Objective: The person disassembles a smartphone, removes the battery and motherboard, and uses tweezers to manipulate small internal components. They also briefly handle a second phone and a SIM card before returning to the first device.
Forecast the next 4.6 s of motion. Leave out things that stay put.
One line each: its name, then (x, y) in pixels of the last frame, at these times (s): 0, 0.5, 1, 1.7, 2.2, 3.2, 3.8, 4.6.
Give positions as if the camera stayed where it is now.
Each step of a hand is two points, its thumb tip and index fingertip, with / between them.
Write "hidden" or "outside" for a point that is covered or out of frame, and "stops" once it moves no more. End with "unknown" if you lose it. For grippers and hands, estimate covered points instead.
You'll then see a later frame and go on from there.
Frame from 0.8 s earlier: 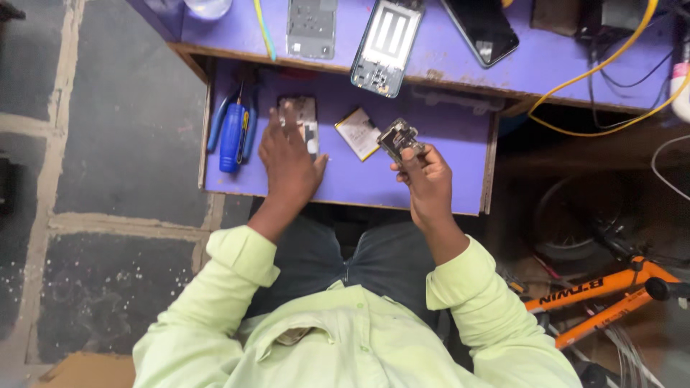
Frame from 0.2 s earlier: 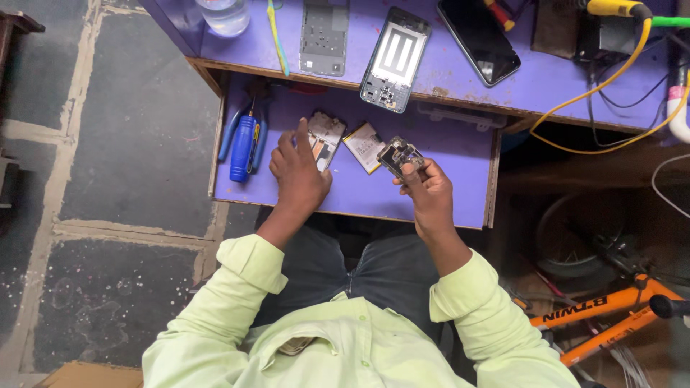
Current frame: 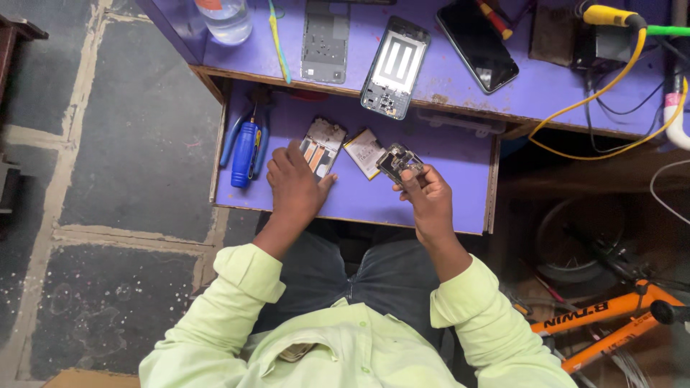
silver phone frame: (318, 151) (319, 156) (338, 162) (373, 202) (374, 206) (372, 182) (367, 184) (370, 193)
small dark phone motherboard: (399, 164) (394, 165) (409, 163) (419, 160) (421, 165) (422, 169) (427, 160) (386, 170)
left hand: (332, 180)/(293, 140) (326, 182)/(300, 144) (351, 176)/(346, 155) (366, 192)/(374, 186) (366, 198)/(373, 190) (357, 192)/(360, 172) (357, 184)/(358, 171) (361, 186)/(364, 176)
right hand: (405, 173)/(403, 173) (401, 173)/(399, 174) (418, 172)/(419, 159) (432, 170)/(437, 159) (430, 176)/(439, 170) (431, 175)/(433, 168) (427, 170)/(437, 166) (404, 179)/(409, 169)

